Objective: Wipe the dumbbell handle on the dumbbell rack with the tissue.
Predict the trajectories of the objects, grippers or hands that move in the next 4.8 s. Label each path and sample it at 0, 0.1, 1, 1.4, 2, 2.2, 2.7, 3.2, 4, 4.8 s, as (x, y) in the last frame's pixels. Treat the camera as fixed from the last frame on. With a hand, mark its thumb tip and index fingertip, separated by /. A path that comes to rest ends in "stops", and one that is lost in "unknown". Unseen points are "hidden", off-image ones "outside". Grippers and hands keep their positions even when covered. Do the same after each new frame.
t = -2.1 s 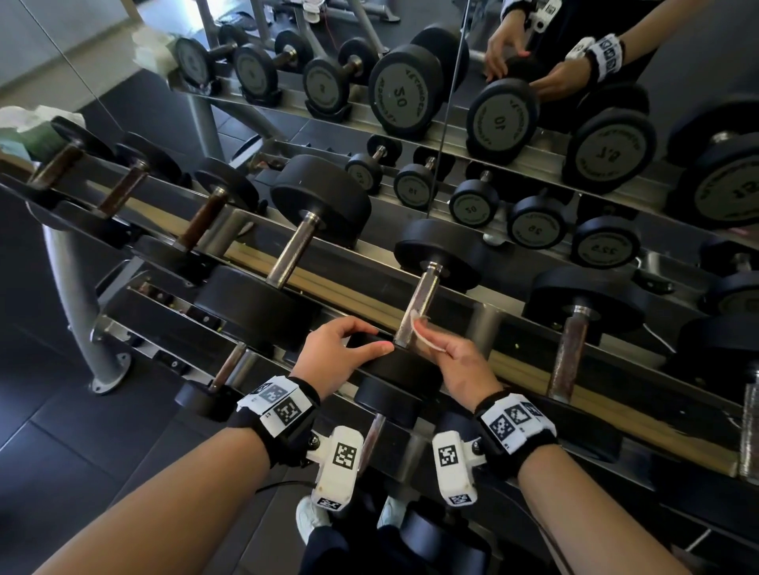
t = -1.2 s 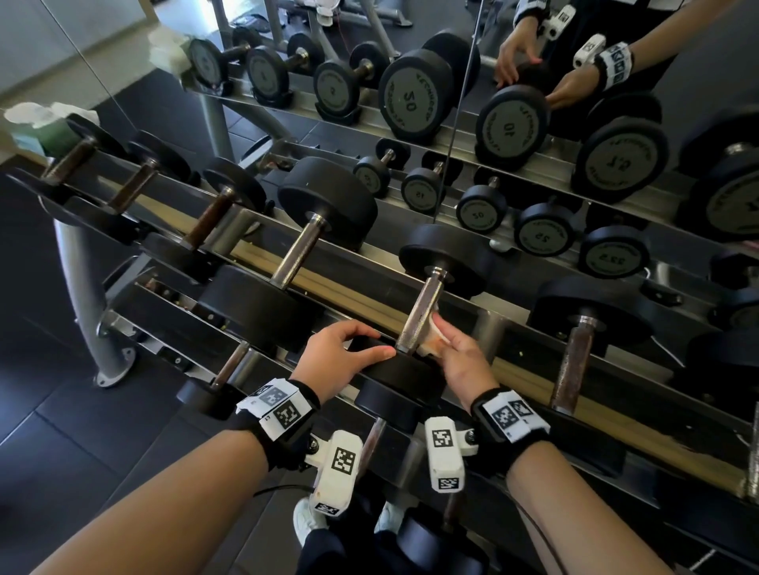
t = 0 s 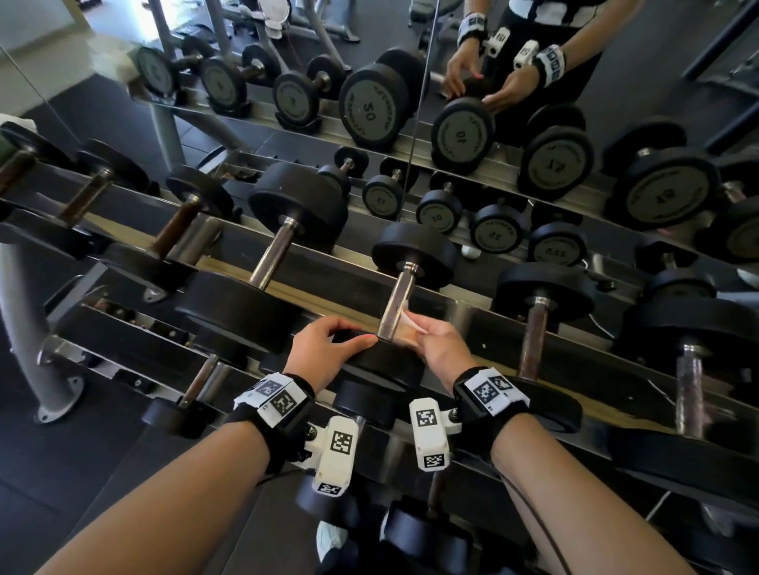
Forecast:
stained white tissue: (408, 326) (414, 323) (569, 338) (551, 336) (551, 333) (555, 354) (559, 319) (541, 376) (541, 330) (532, 356)
left hand: (373, 340)/(363, 335) (374, 338)/(365, 335) (521, 389)/(501, 377) (518, 389)/(495, 380) (516, 389)/(492, 381) (517, 389)/(490, 382) (517, 389)/(490, 381) (519, 389)/(492, 379) (518, 387)/(498, 378) (519, 386)/(498, 378)
right hand: (409, 331)/(390, 322) (417, 330)/(399, 316) (583, 344)/(562, 325) (544, 348)/(530, 333) (551, 342)/(539, 324) (550, 363)/(536, 356) (567, 331)/(548, 315) (560, 391)/(534, 385) (559, 352)/(527, 331) (561, 352)/(520, 341)

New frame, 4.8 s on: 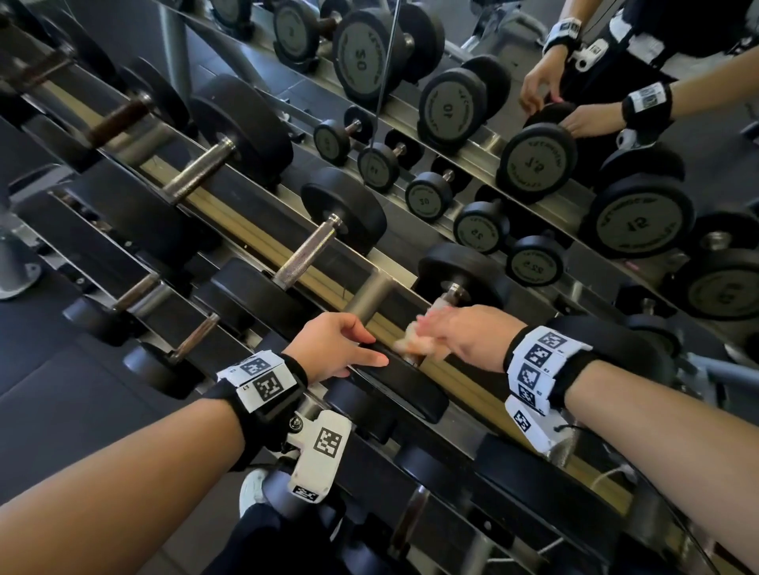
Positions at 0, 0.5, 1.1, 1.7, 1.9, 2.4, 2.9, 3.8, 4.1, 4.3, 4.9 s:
stained white tissue: (420, 338) (425, 331) (414, 342) (428, 310) (419, 332) (422, 333) (429, 317) (436, 330) (433, 328) (452, 309) (433, 330)
right hand: (447, 341)/(415, 320) (443, 336)/(416, 330) (436, 347)/(403, 324) (445, 334)/(418, 311) (430, 369)/(398, 342) (426, 351)/(410, 329) (433, 331)/(418, 307) (429, 345)/(440, 320) (425, 346)/(437, 315) (431, 326)/(443, 302) (429, 342)/(431, 314)

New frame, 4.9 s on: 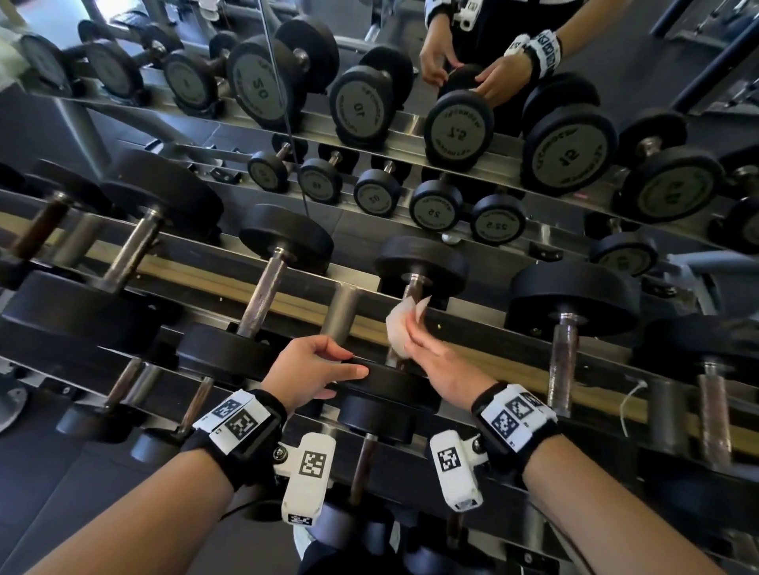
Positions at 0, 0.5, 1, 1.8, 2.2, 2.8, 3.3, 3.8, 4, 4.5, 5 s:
stained white tissue: (403, 325) (438, 311) (417, 335) (416, 323) (412, 354) (527, 340) (579, 351) (565, 366) (562, 365) (556, 363) (556, 381)
left hand: (364, 374)/(347, 365) (363, 373)/(346, 365) (364, 373)/(346, 364) (365, 372)/(346, 364) (368, 372)/(346, 365) (451, 371)/(451, 348) (561, 433)/(523, 403) (554, 427)/(519, 400) stops
right hand: (402, 338)/(397, 310) (430, 327)/(437, 306) (409, 338)/(412, 321) (412, 318)/(412, 305) (401, 354)/(404, 341) (545, 352)/(527, 323) (600, 356)/(570, 335) (578, 379)/(551, 359) (579, 401)/(565, 379) (578, 372)/(552, 366) (578, 377)/(544, 384)

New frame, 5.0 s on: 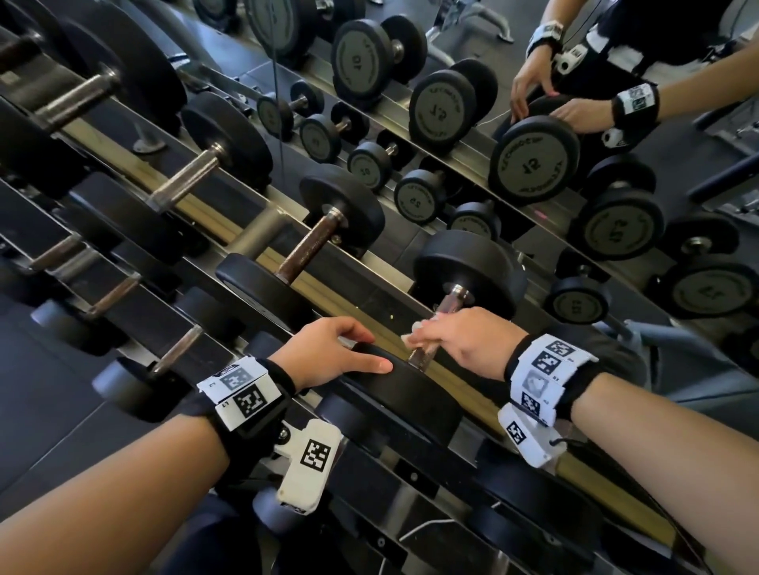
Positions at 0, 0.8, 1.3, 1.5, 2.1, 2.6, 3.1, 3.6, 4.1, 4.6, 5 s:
stained white tissue: (419, 337) (432, 316) (415, 340) (416, 335) (473, 316) (450, 312) (456, 301) (448, 320) (455, 356) (440, 330) (442, 331)
right hand: (439, 338)/(407, 337) (441, 334)/(414, 333) (430, 353)/(403, 351) (434, 338)/(409, 335) (492, 328)/(475, 313) (457, 340)/(434, 316) (472, 337)/(444, 300) (470, 333)/(450, 306) (465, 333)/(460, 324) (442, 324)/(444, 319) (436, 340)/(441, 327)

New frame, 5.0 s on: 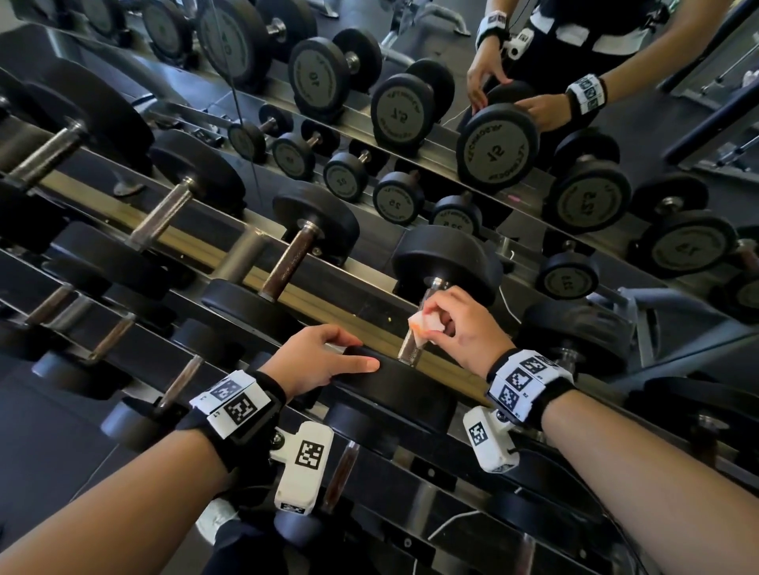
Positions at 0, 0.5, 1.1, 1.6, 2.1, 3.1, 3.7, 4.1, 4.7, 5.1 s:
stained white tissue: (425, 324) (423, 326) (417, 331) (429, 343) (449, 320) (442, 342) (431, 357) (439, 332) (428, 353) (429, 323)
left hand: (377, 364)/(361, 348) (375, 365)/(362, 348) (377, 364)/(363, 346) (376, 366)/(365, 347) (376, 368)/(364, 351) (376, 368)/(364, 350) (375, 368)/(364, 349) (375, 366)/(365, 349) (375, 368)/(364, 348) (419, 337)/(414, 310)
right hand: (420, 333)/(423, 320) (419, 332)/(419, 327) (418, 347)/(416, 340) (423, 351)/(425, 352) (445, 312)/(448, 305) (438, 337)/(433, 338) (426, 359)/(434, 355) (436, 331)/(447, 331) (423, 362)/(431, 363) (449, 323)/(447, 317)

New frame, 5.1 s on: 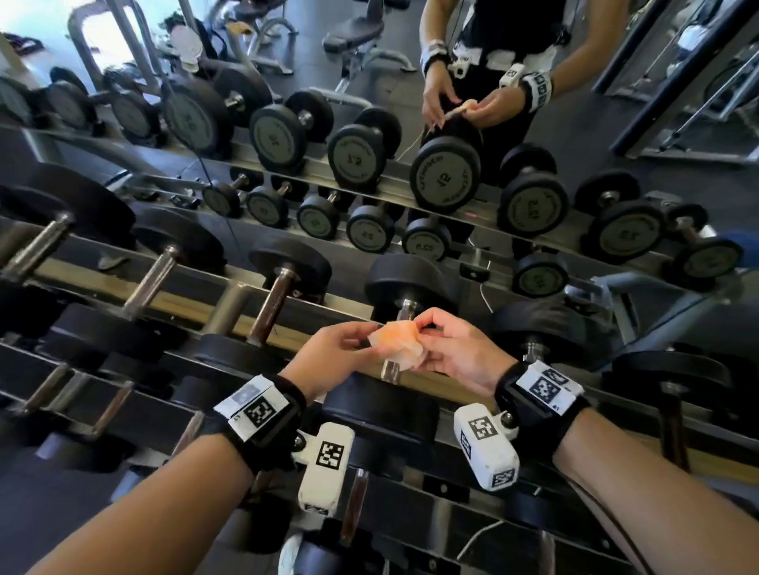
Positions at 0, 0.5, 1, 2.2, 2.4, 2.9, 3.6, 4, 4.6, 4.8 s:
stained white tissue: (397, 343) (394, 347) (370, 317) (385, 313) (386, 316) (364, 331) (364, 333) (377, 341) stops
left hand: (390, 356)/(384, 333) (382, 327)/(370, 339) (351, 290)/(351, 273) (359, 257)/(356, 261) (348, 253)/(354, 248) (355, 324)/(365, 332) (362, 323)/(368, 306) (371, 332)/(377, 321) (382, 327)/(390, 317) (391, 332)/(396, 341)
right hand: (414, 339)/(410, 335) (411, 342)/(415, 340) (423, 308)/(412, 290) (392, 282)/(397, 295) (389, 283)/(388, 291) (380, 296)/(373, 301) (361, 337)/(382, 317) (379, 344)/(399, 325) (403, 417)/(407, 389) (405, 416)/(408, 388)

